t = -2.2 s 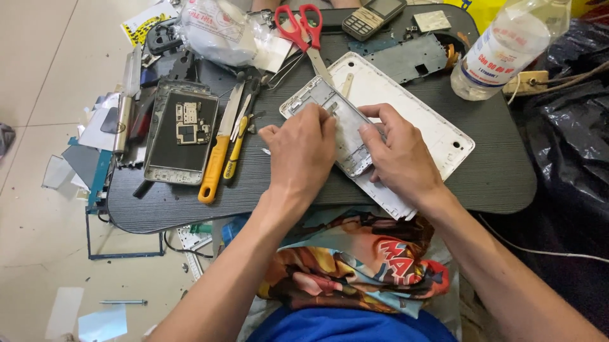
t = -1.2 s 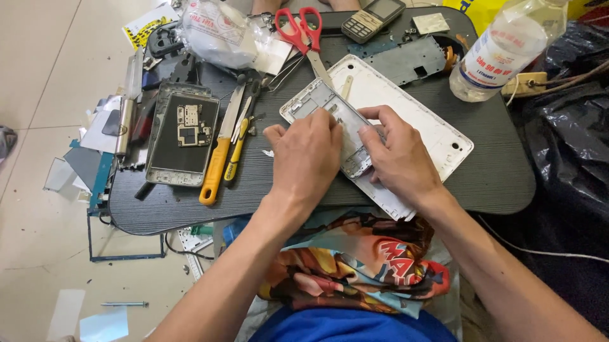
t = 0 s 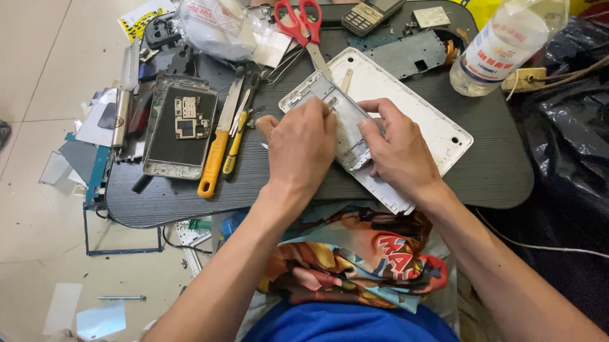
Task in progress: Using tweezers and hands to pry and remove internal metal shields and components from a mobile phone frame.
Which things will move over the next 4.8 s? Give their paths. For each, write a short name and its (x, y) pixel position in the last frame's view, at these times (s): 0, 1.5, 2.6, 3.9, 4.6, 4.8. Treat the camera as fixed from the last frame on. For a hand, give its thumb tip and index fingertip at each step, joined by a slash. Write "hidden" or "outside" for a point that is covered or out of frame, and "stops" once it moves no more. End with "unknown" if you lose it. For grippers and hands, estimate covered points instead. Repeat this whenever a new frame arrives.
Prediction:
silver phone frame: (339, 121) (338, 121) (339, 120) (340, 120) (342, 142) (343, 143)
small metal phone component: hidden hidden hidden (328, 96) (329, 121) (329, 121)
left hand: (331, 115)/(324, 118) (337, 115)/(329, 121) (335, 115)/(329, 119) (327, 101)/(319, 104) (323, 123)/(323, 124) (323, 122)/(322, 124)
right hand: (367, 122)/(360, 108) (366, 123)/(357, 109) (367, 122)/(358, 109) (362, 119)/(353, 103) (362, 125)/(350, 121) (361, 126)/(350, 122)

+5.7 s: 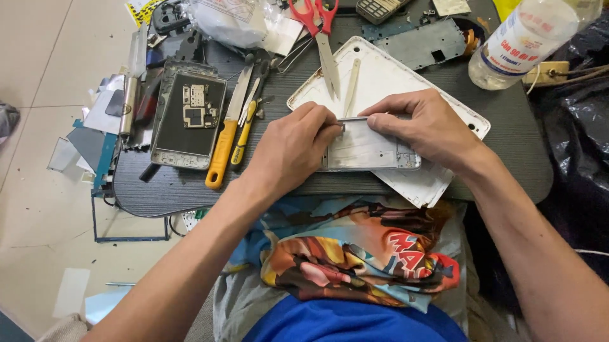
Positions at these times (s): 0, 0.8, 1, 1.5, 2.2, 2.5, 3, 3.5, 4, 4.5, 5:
silver phone frame: (356, 144) (355, 147) (353, 147) (355, 148) (353, 148) (353, 146) (347, 144) (349, 128) stops
small metal phone component: (342, 127) (342, 133) (338, 124) (340, 131) (338, 129) (339, 130) (322, 108) (340, 104) (339, 104) (338, 105) (341, 112)
left hand: (336, 127)/(334, 128) (335, 132)/(333, 133) (334, 125)/(329, 127) (335, 130)/(330, 133) (332, 127)/(328, 131) (334, 130)/(330, 133) (316, 111)/(317, 115) (333, 107)/(330, 107) (334, 108)/(331, 109) (333, 112)/(330, 113) (334, 119)/(332, 119)
right hand: (371, 126)/(360, 122) (368, 129)/(357, 125) (367, 129)/(356, 125) (368, 130)/(357, 126) (369, 128)/(357, 125) (368, 129)/(357, 123) (369, 124)/(364, 111) (368, 96)/(367, 97) stops

